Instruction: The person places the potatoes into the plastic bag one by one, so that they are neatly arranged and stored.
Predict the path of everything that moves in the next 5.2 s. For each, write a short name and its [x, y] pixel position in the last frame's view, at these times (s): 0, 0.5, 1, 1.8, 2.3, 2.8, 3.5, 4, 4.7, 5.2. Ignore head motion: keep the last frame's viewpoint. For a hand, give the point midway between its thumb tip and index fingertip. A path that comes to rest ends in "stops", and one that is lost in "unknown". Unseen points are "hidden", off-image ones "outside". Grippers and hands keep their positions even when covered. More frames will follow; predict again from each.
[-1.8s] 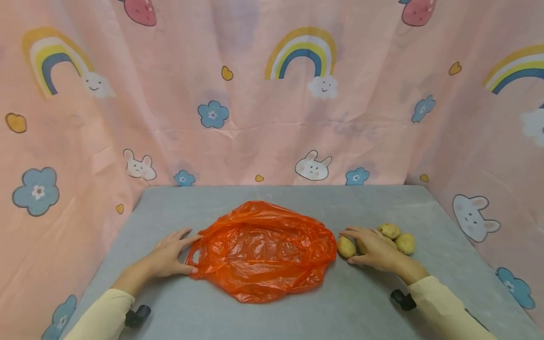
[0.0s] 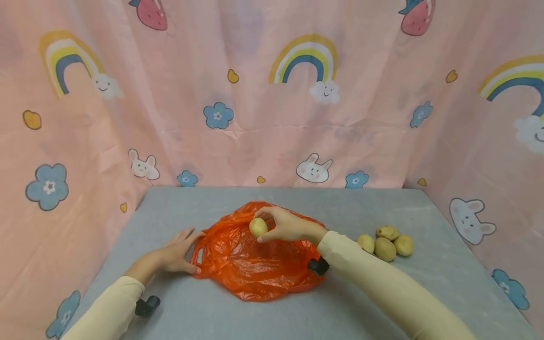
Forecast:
small yellow potato: [258, 228] [237, 233] [228, 237] [226, 241] stops
right hand: [263, 230] [242, 234] [233, 237] [232, 242] [232, 243] [233, 244] [240, 234] [260, 230] [300, 219] [323, 220]

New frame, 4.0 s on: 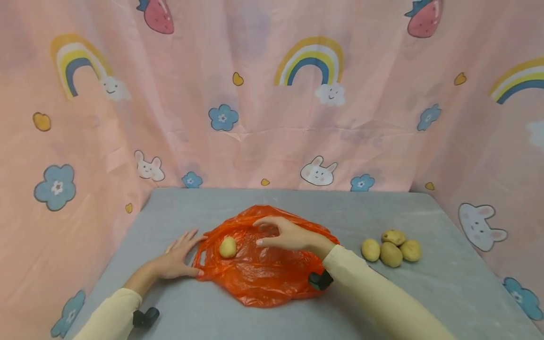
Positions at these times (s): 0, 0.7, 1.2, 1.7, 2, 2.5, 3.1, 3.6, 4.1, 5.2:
small yellow potato: [370, 249] [370, 249] [370, 249] [370, 249] [370, 249] [370, 249] [370, 249] [370, 249] [371, 247] [346, 226]
right hand: [264, 233] [304, 223] [327, 223] [347, 224] [358, 224] [372, 227] [375, 241] [375, 249] [374, 248] [350, 226]

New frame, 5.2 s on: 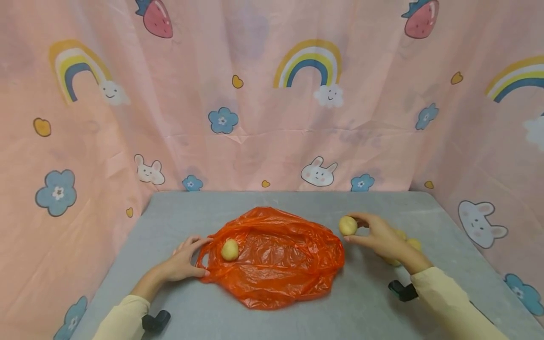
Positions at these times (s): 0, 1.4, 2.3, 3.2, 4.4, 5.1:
small yellow potato: [348, 226] [310, 225] [273, 228] [246, 244] stops
right hand: [351, 226] [314, 227] [277, 231] [252, 245] stops

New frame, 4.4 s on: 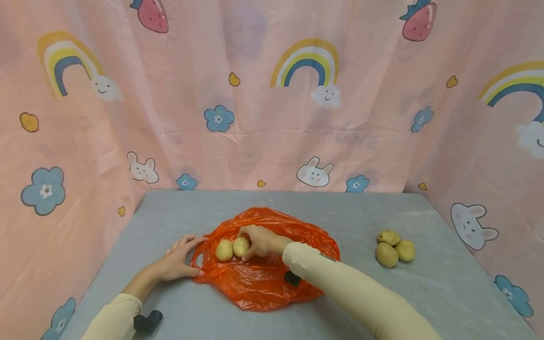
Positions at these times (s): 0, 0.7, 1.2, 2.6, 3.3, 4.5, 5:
right hand: [248, 250] [247, 245] [250, 242] [309, 244] [328, 249] [360, 249] [387, 248]

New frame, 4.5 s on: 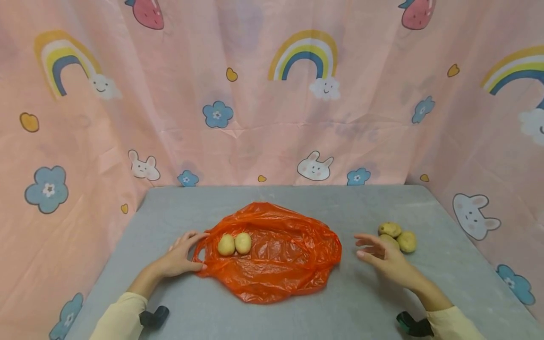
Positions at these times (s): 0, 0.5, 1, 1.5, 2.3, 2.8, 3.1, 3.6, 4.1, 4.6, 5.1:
small yellow potato: [407, 242] [407, 242] [407, 242] [407, 242] [407, 242] [407, 241] [407, 241] [407, 241] [405, 242] [408, 246] [400, 233]
right hand: [361, 242] [388, 240] [406, 240] [419, 238] [417, 235] [414, 237] [413, 237] [408, 245] [412, 238] [415, 240] [403, 231]

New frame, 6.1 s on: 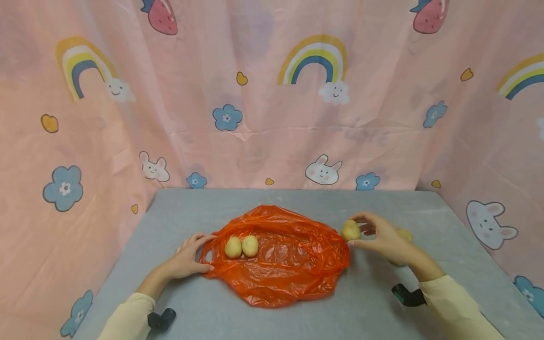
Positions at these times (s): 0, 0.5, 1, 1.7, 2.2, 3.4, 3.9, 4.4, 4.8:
small yellow potato: [350, 230] [329, 232] [313, 235] [297, 237] [286, 232] [267, 242] stops
right hand: [355, 230] [333, 231] [319, 234] [302, 236] [291, 232] [273, 241] [272, 244] stops

